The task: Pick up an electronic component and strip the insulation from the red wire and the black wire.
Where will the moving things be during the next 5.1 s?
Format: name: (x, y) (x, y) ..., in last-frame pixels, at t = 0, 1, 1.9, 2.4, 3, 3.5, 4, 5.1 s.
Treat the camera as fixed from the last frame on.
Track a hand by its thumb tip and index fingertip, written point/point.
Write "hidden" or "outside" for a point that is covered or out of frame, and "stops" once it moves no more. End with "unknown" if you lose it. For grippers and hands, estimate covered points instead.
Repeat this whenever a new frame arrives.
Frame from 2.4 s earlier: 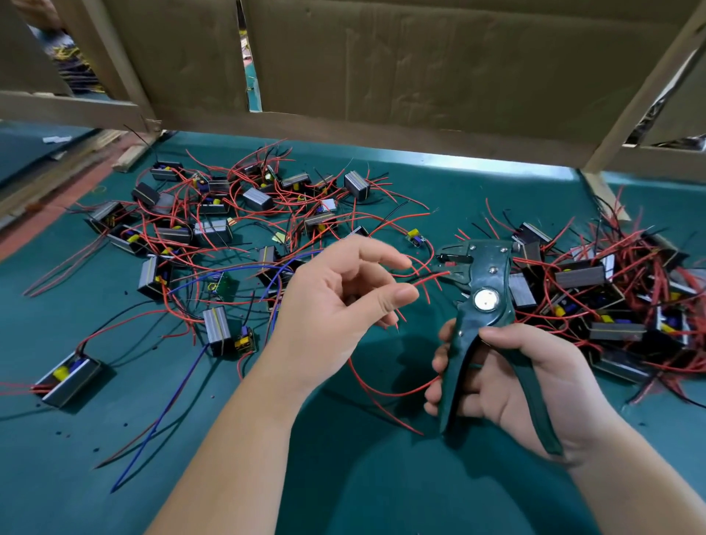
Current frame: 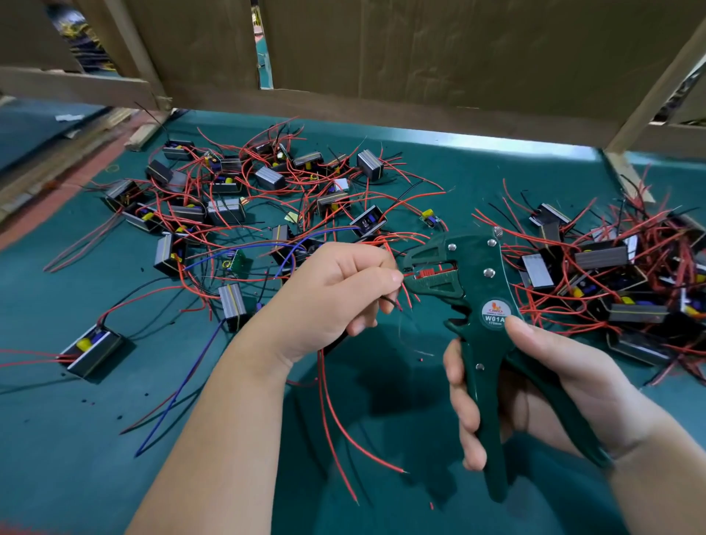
green wire stripper: hidden (486, 305) (500, 289) (487, 299) (683, 256) (622, 256) (594, 263) (587, 266)
metal-cased component with red and black wires: (334, 336) (341, 322) (425, 294) (432, 329) hidden hidden hidden (635, 267)
left hand: (394, 278)/(386, 309) (383, 274)/(390, 304) (404, 251)/(420, 243) (321, 206)/(338, 219) (258, 204)/(271, 202) (326, 251)/(317, 207) (267, 260)/(285, 227) (316, 188)/(337, 183)

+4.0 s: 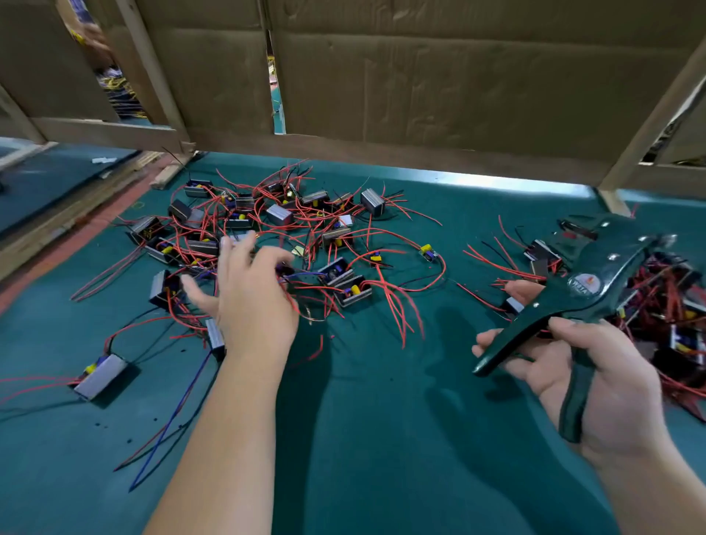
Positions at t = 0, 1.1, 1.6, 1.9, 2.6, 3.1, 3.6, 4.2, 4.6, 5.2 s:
green wire stripper: (576, 300) (567, 304) (571, 302) (589, 301) (549, 307) (559, 310) (559, 307) (539, 311) stops
metal-cased component with red and black wires: (336, 236) hidden (329, 189) (285, 125) (373, 282) (399, 353) (403, 341) (390, 335) (392, 343) (395, 355)
left hand: (273, 292)/(290, 261) (320, 225)/(340, 220) (340, 200)/(330, 181) (288, 124)/(261, 126) (386, 243)/(398, 271) (451, 320)/(448, 336) (440, 301)/(448, 308) (415, 261)/(437, 284) (427, 288)/(445, 318) (450, 313)/(446, 313)
right hand: (554, 327)/(514, 291) (556, 328)/(506, 294) (557, 324)/(503, 303) (611, 333)/(513, 288) (555, 326)/(472, 306) (584, 339)/(462, 291) (569, 336)/(466, 289) (551, 345)/(454, 304) (550, 344)/(443, 300) (553, 350)/(453, 299)

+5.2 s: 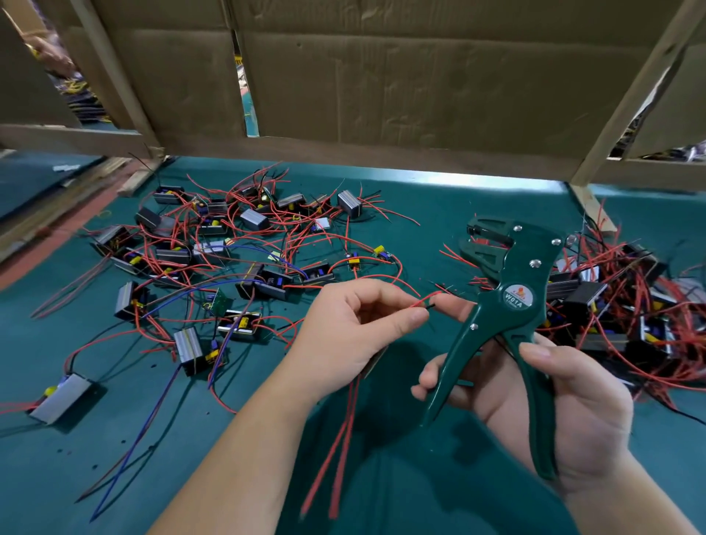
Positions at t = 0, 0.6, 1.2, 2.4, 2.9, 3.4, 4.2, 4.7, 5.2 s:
green wire stripper: (511, 312) (489, 316) (467, 340) (468, 333) (468, 337) (463, 344) (462, 328) (527, 307) (593, 299)
metal-cased component with red and black wires: (372, 362) (358, 340) (357, 350) (354, 354) (353, 350) (360, 353) (372, 358) (478, 309) hidden
left hand: (426, 316)/(422, 316) (381, 270)/(384, 271) (391, 279)/(393, 281) (378, 271)/(404, 280) (386, 285)/(392, 289) (389, 289)/(395, 291) (371, 283)/(394, 282) (360, 282)/(376, 259) (371, 310)/(362, 282)
right hand: (525, 352)/(429, 301) (498, 351)/(419, 326) (465, 384)/(399, 371) (476, 375)/(415, 364) (472, 368)/(413, 370) (458, 374)/(418, 383) (447, 385)/(399, 339) (474, 343)/(459, 297) (542, 323)/(530, 270)

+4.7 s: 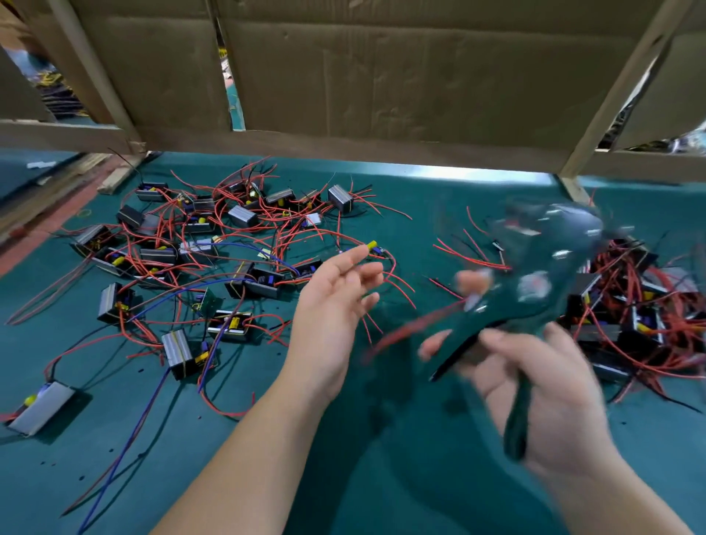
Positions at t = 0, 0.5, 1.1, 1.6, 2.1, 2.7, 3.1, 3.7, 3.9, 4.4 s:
green wire stripper: (525, 300) (590, 290) (523, 298) (514, 302) (515, 302) (492, 303) (503, 302) (512, 301) (496, 301) (468, 318)
metal-cased component with red and black wires: (474, 302) hidden hidden hidden (546, 313) stops
metal-cased component with red and black wires: (243, 216) (243, 216) (243, 216) (243, 216) (243, 216) (251, 208) (310, 176) (353, 310) (343, 317) (355, 335)
left hand: (355, 278)/(370, 254) (366, 306)/(356, 278) (319, 273)/(322, 289) (366, 285)/(361, 283) (316, 184)/(310, 150) (262, 217)/(244, 212) (288, 131)/(304, 144) (338, 245)/(340, 237) (350, 254)/(351, 254) (373, 274)/(383, 272)
right hand: (472, 337)/(455, 291) (539, 315)/(527, 262) (495, 322)/(479, 297) (492, 332)/(458, 297) (496, 336)/(449, 299) (483, 332)/(428, 302) (491, 325)/(439, 303) (524, 342)/(435, 296) (511, 346)/(420, 300) (474, 359)/(394, 325)

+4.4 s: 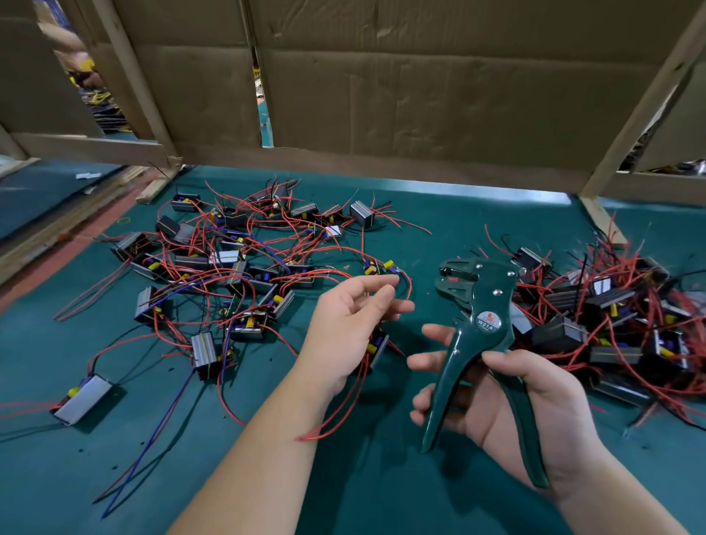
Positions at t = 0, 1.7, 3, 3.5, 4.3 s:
green wire stripper: (484, 334) (474, 361) (466, 360) (494, 341) (529, 327)
metal-cased component with red and black wires: (374, 346) hidden hidden (372, 338) (338, 321)
left hand: (391, 288)/(401, 287) (399, 301)/(391, 310) (394, 305)/(394, 313) (383, 293)/(403, 288) (343, 254)/(365, 265)
right hand: (490, 374)/(411, 338) (469, 378)/(422, 381) (455, 377)/(427, 397) (464, 352)/(467, 383) (492, 350)/(485, 356)

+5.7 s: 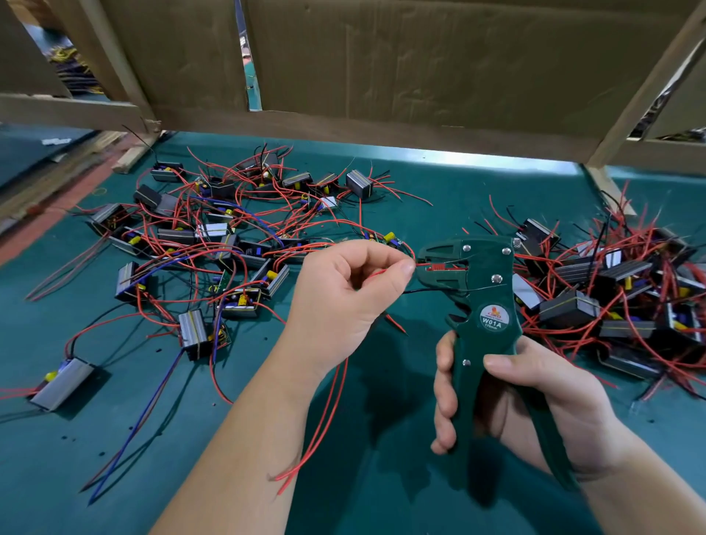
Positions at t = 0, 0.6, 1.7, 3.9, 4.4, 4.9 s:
green wire stripper: (489, 332) (489, 333) (493, 313) hidden hidden hidden
left hand: (411, 264)/(416, 270) (410, 266)/(415, 272) (395, 275)/(409, 300) unknown
right hand: (482, 366)/(436, 360) (474, 365)/(440, 365) (472, 304)/(455, 353) unknown

